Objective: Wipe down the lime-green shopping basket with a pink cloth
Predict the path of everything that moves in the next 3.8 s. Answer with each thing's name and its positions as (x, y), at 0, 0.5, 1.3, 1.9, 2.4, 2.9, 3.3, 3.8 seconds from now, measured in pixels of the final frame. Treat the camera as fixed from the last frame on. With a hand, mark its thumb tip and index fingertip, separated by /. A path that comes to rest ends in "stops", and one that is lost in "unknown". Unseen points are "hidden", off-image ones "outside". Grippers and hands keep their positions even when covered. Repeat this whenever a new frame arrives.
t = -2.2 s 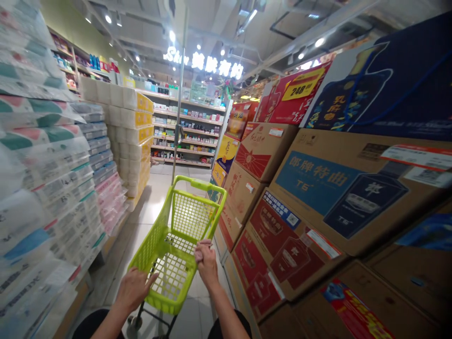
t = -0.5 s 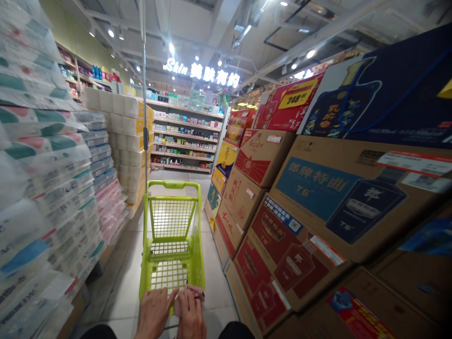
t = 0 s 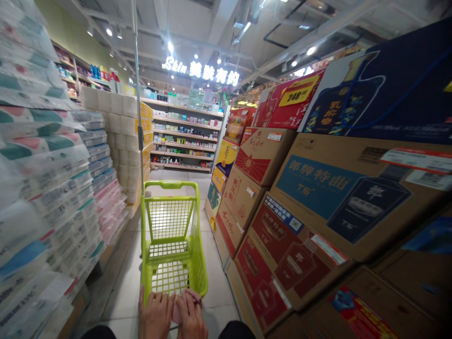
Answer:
lime-green shopping basket cart: (170, 246) (174, 247) (174, 247) (174, 249) (175, 249) stops
pink cloth: (182, 302) (196, 303) (180, 313) (181, 314) (178, 312) (156, 317) (168, 312) (151, 295)
left hand: (169, 301)/(172, 301) (171, 308)/(174, 307) (165, 314)/(170, 305) (150, 325)/(153, 299) (150, 334)/(146, 303) unknown
right hand: (190, 313)/(179, 295) (201, 311)/(190, 292) (190, 319)/(180, 300) (185, 319)/(177, 302) (183, 314)/(176, 303) (166, 324)/(158, 308) (178, 311)/(171, 308) (157, 293)/(148, 284)

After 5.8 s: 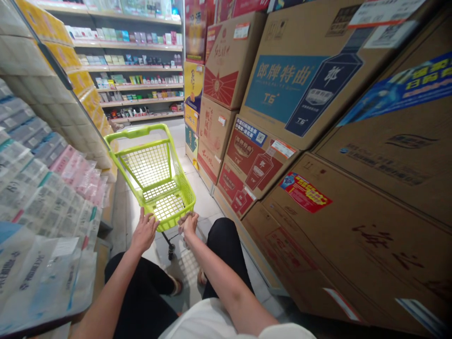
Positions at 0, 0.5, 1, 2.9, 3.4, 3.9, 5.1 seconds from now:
lime-green shopping basket cart: (154, 181) (152, 177) (151, 174) (142, 187) (136, 197) (131, 198) (139, 200)
pink cloth: (185, 221) (194, 202) (180, 210) (197, 211) (191, 212) (185, 218) (191, 211)
left hand: (160, 223)/(159, 225) (162, 216)/(161, 219) (161, 209)/(158, 212) (189, 200)/(185, 199) (188, 204)/(185, 205) (171, 207)/(170, 207) (185, 230)/(186, 215)
right hand: (191, 212)/(190, 212) (195, 203)/(195, 202) (185, 205)/(185, 206) (201, 204)/(200, 206) (195, 209)/(196, 209) (189, 213)/(190, 214) (190, 215)/(184, 208)

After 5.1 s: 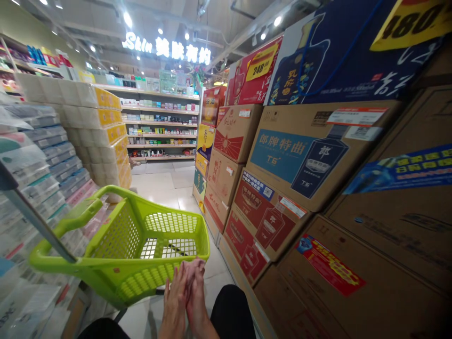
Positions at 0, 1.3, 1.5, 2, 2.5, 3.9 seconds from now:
lime-green shopping basket cart: (141, 245) (139, 241) (140, 240) (142, 240) (145, 243) (164, 244)
pink cloth: (194, 267) (189, 251) (166, 255) (173, 249) (203, 246) (206, 250)
left hand: (184, 294)/(187, 272) (152, 269)/(153, 253) (148, 267)/(151, 253) (129, 256)/(130, 254) (137, 260)/(138, 258) (142, 262)/(143, 256)
right hand: (192, 274)/(187, 261) (190, 262)/(183, 250) (175, 261)/(167, 250) (179, 257)/(172, 249) (205, 247)/(200, 247) (209, 259)/(204, 249)

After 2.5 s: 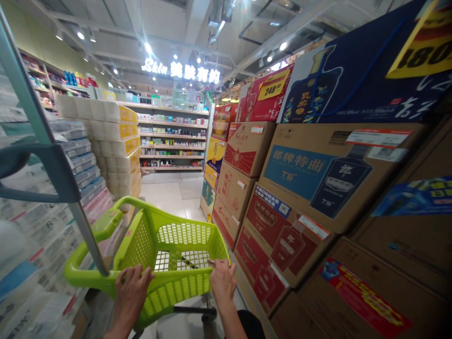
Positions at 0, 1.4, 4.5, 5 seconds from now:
lime-green shopping basket cart: (158, 256) (177, 258) hidden (178, 258)
pink cloth: (216, 264) (220, 269) (194, 269) (174, 270)
right hand: (219, 265)/(213, 265) (224, 279)/(218, 267) (194, 282)/(186, 266) (178, 285)/(167, 266)

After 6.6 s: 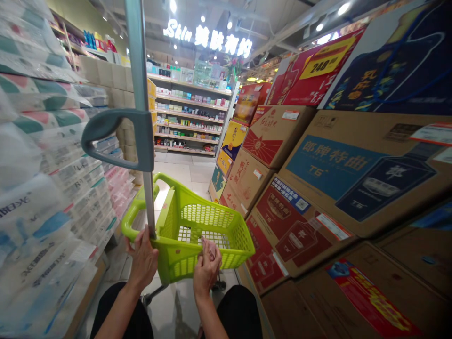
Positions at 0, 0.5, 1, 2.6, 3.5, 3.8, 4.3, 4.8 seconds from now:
lime-green shopping basket cart: (189, 229) (190, 230) (192, 229) hidden (178, 223) (176, 224) stops
pink cloth: (209, 249) (215, 251) (209, 247) (236, 245) (221, 243) (214, 246) (198, 240) (180, 255)
left hand: (153, 246)/(145, 227) (153, 246)/(144, 227) (169, 248)/(148, 227) unknown
right hand: (206, 256)/(208, 242) (210, 257)/(210, 243) (205, 256)/(204, 241) (233, 248)/(239, 238) (218, 252)/(220, 243) (211, 253)/(213, 241) (195, 252)/(193, 242) (182, 262)/(178, 251)

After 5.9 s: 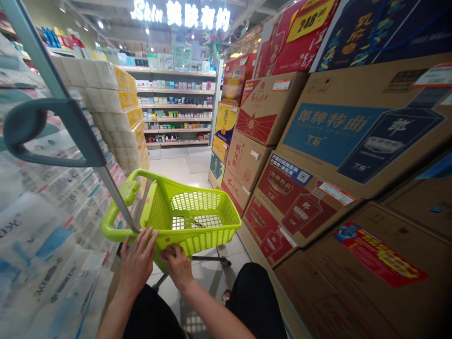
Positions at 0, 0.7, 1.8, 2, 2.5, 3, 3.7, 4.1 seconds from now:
lime-green shopping basket cart: (173, 219) (175, 219) (179, 209) (174, 210) (177, 217) (188, 220) (195, 218) (197, 216)
pink cloth: (169, 250) (185, 229) (196, 230) (194, 229) (224, 215) (245, 205) (252, 222) (249, 225)
left hand: (153, 248)/(160, 231) (141, 236)/(134, 226) (180, 242)/(176, 240) (188, 248)/(187, 243) (206, 250)/(205, 241) (228, 260)/(228, 248) (211, 250)/(203, 231) (207, 253)/(194, 227)
right hand: (165, 255)/(163, 250) (183, 237)/(177, 224) (198, 234)/(193, 217) (197, 239)/(188, 225) (223, 223)/(216, 207) (245, 216)/(239, 204) (252, 227)/(246, 224) (249, 229)/(246, 230)

